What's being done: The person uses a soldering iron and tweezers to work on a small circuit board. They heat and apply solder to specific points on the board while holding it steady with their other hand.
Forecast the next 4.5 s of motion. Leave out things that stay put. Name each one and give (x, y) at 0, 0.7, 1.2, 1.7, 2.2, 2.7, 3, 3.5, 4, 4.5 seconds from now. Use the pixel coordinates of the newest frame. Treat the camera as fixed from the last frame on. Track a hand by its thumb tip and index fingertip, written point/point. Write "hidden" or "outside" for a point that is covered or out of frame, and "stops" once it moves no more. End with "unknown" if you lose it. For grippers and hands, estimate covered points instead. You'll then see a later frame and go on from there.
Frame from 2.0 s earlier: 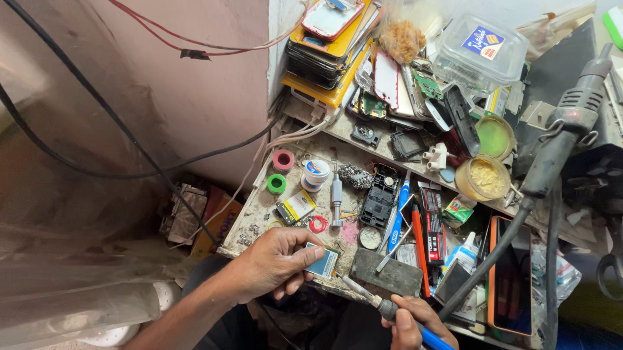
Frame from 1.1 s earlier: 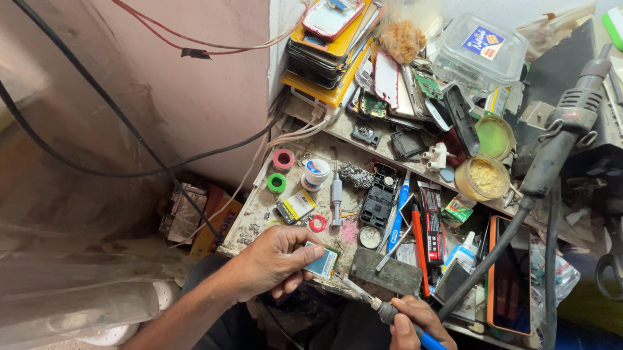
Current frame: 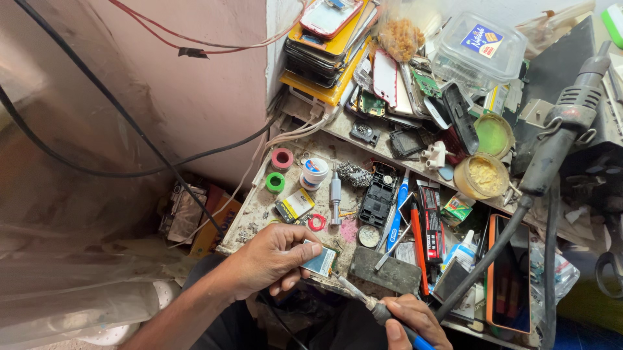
right hand: (393, 317)/(394, 302) (392, 319)/(394, 302) (391, 320)/(393, 304) (391, 320)/(392, 304) (390, 319)/(391, 301) (391, 320)/(393, 302) (392, 320)/(392, 304) (389, 323)/(393, 306) (383, 324)/(388, 310) (380, 323)/(386, 310)

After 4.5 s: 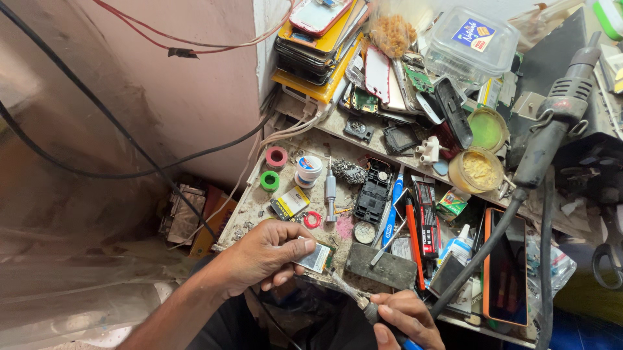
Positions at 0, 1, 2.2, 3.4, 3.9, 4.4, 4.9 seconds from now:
blue-handled soldering iron: (373, 312) (375, 311) (389, 309) (380, 294) stops
left hand: (311, 242)/(310, 257) (311, 241)/(310, 256) (312, 241)/(317, 251) stops
right hand: (377, 320)/(383, 306) (381, 319)/(385, 305) (402, 320)/(404, 300) (388, 304)/(392, 285) (391, 298)/(392, 283) stops

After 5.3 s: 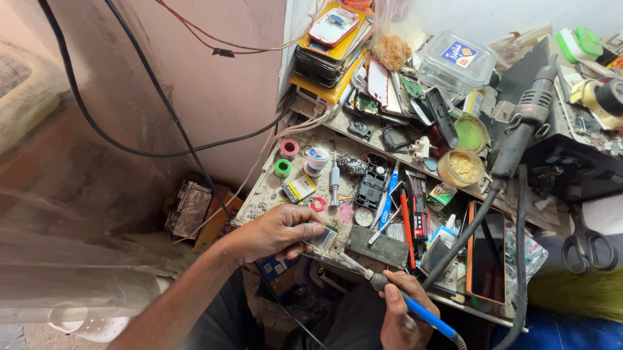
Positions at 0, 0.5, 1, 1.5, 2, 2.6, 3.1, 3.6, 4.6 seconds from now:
blue-handled soldering iron: (379, 281) (379, 284) (377, 282) (377, 284) (397, 291) (385, 290) (380, 293) (365, 296) (361, 298)
left hand: (321, 225)/(326, 235) (321, 225)/(325, 236) (320, 226)/(326, 235) (319, 225)/(325, 234) (304, 249)/(326, 233) (310, 256)/(325, 231) (316, 256)/(333, 239) stops
right hand: (390, 286)/(390, 274) (390, 290)/(388, 276) (389, 286)/(388, 273) (388, 289)/(387, 276) (415, 306)/(411, 286) (395, 304)/(400, 288) (386, 306)/(393, 289) (366, 308)/(378, 293) (363, 307)/(371, 296)

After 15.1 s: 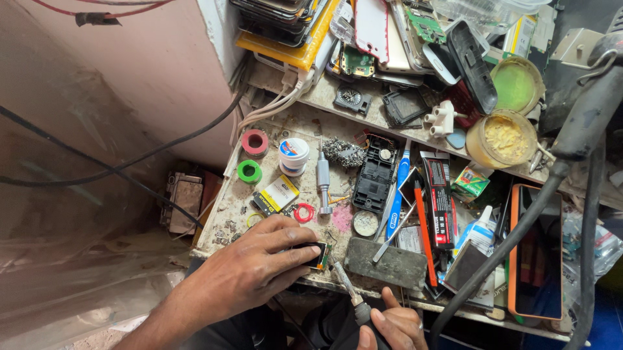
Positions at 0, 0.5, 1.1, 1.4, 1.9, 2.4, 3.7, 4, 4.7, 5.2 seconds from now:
right hand: (365, 321)/(377, 311) (365, 322)/(377, 311) (364, 319)/(375, 309) (363, 320)/(375, 309) (364, 320)/(374, 310) (362, 319)/(374, 309) (359, 318)/(371, 309) (358, 319)/(370, 310) (355, 318)/(367, 310) (351, 319)/(363, 311)

